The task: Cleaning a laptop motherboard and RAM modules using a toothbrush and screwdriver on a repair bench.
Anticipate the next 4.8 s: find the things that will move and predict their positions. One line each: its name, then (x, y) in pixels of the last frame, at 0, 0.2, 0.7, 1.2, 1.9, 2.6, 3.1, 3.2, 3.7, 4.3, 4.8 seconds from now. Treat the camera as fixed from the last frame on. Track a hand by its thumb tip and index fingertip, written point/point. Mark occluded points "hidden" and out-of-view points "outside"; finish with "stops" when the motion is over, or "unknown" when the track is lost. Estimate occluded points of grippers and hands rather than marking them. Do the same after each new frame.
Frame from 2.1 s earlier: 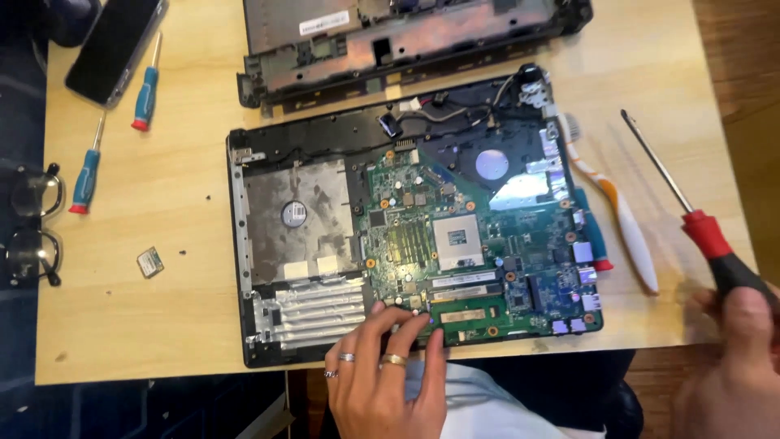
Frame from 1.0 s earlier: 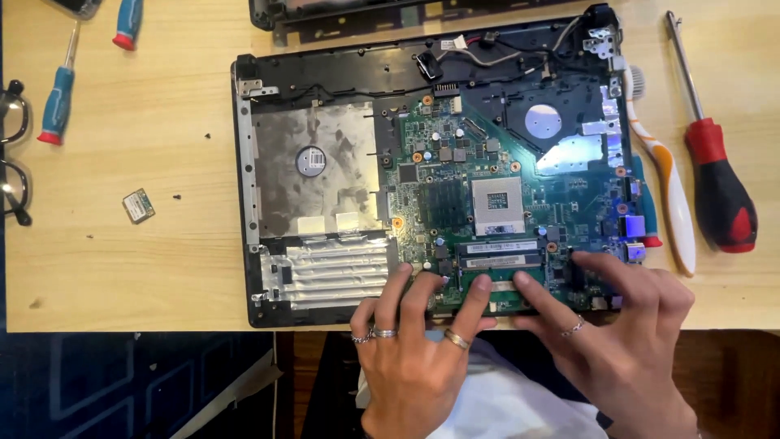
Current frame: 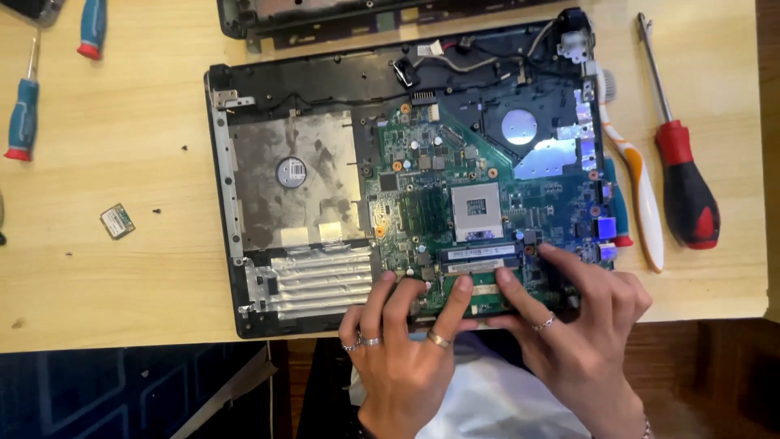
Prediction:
left hand: (475, 303)/(469, 279) (459, 298)/(469, 280) (464, 303)/(468, 281) (440, 305)/(436, 304) (438, 300)/(434, 304) (430, 297)/(429, 300) (432, 299)/(430, 302) (433, 301)/(430, 299) (432, 298)/(428, 299) (435, 295)/(417, 299) (435, 281)/(399, 277)
right hand: (493, 316)/(500, 273) (493, 317)/(499, 274) (492, 317)/(500, 275) (542, 290)/(544, 282) (537, 284)/(536, 280) (525, 281)/(530, 281) (523, 292)/(525, 285) (523, 296)/(524, 284) (527, 281)/(528, 280) (530, 278)/(536, 272) (532, 274)/(542, 253)

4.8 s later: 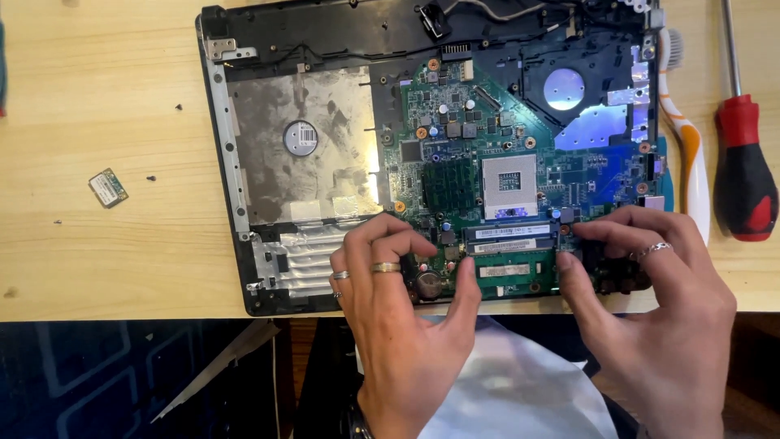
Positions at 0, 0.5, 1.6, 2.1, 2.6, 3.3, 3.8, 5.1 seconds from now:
left hand: (465, 259)/(427, 255) (462, 264)/(442, 256) (454, 250)/(417, 217) (454, 245)/(415, 213) (454, 247)/(415, 211) (457, 248)/(413, 222) (460, 249)/(417, 212) (497, 292)/(486, 264)
right hand: (569, 252)/(582, 229) (574, 252)/(580, 235) (566, 240)/(579, 224) (566, 236)/(581, 226) (566, 234)/(580, 227) (566, 241)/(577, 229) (569, 240)/(577, 226) (532, 313)/(555, 262)

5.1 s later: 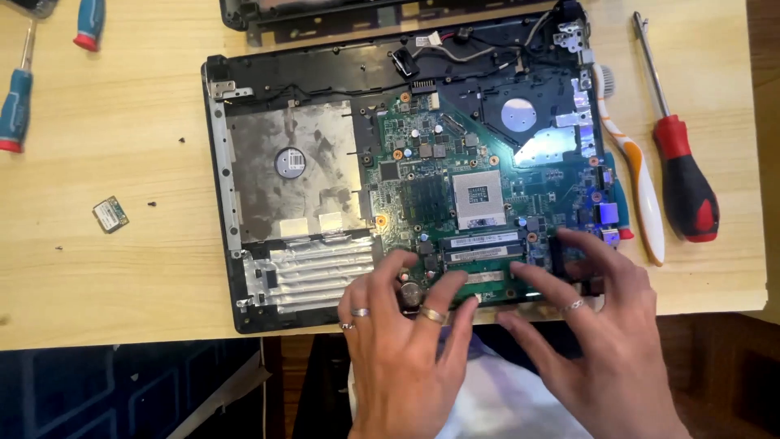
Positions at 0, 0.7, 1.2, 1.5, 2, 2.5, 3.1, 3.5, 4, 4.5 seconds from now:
left hand: (469, 296)/(456, 268) (476, 298)/(462, 266) (464, 295)/(462, 266) (467, 299)/(461, 267) (450, 287)/(417, 272) (438, 275)/(418, 240) (428, 282)/(409, 239) (431, 281)/(405, 237) (432, 282)/(410, 239) (427, 288)/(417, 257)
right hand: (505, 317)/(520, 265) (506, 299)/(505, 269) (504, 293)/(495, 260) (505, 301)/(491, 262) (540, 271)/(548, 254) (535, 258)/(539, 249) (538, 265)/(535, 247) (538, 267)/(534, 246) (537, 269)/(535, 246) (542, 276)/(538, 250)

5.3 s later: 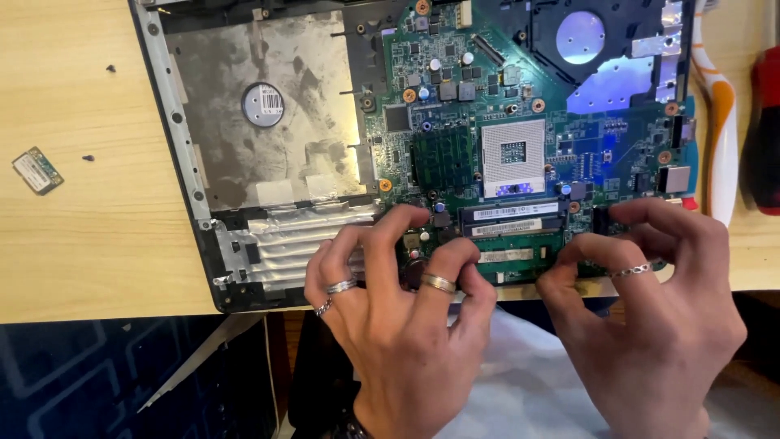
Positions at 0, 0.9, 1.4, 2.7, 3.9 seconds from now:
green RAM module with white label: (511, 255) (513, 256) (519, 256) (516, 251) (492, 237)
left hand: (444, 262)/(472, 262) (459, 270)/(492, 258) (456, 249)/(483, 252) (463, 251)/(477, 249) (449, 237)/(455, 212)
right hand: (584, 253)/(575, 251) (579, 246)/(553, 243) (584, 240)/(574, 229) (583, 241)/(564, 230) (454, 246)/(461, 228)

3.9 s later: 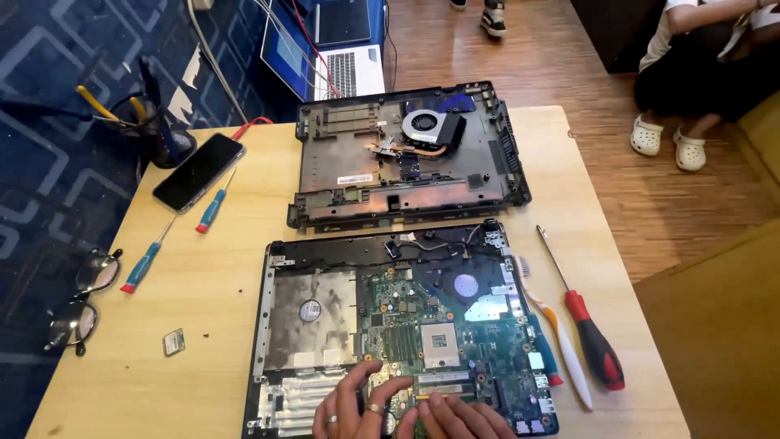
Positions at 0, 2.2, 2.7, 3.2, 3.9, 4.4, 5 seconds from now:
left hand: (413, 409)/(416, 387) (423, 381)/(407, 363) (427, 384)/(409, 367) (424, 383)/(407, 371) (420, 382)/(407, 367) (403, 427)/(392, 398) (445, 425)/(425, 381)

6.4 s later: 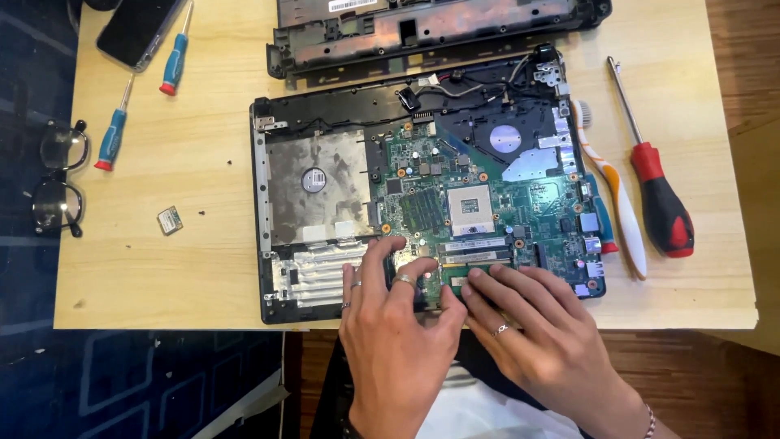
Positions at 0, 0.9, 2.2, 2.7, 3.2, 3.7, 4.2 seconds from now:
left hand: (444, 291)/(435, 272) (436, 292)/(433, 269) (430, 283)/(434, 267) (440, 278)/(435, 274) (434, 280)/(434, 275) stops
right hand: (466, 315)/(463, 291) (476, 311)/(466, 294) (474, 310)/(470, 273) (503, 296)/(480, 274) (505, 296)/(481, 277) (511, 298)/(479, 275) (482, 300)/(493, 281)

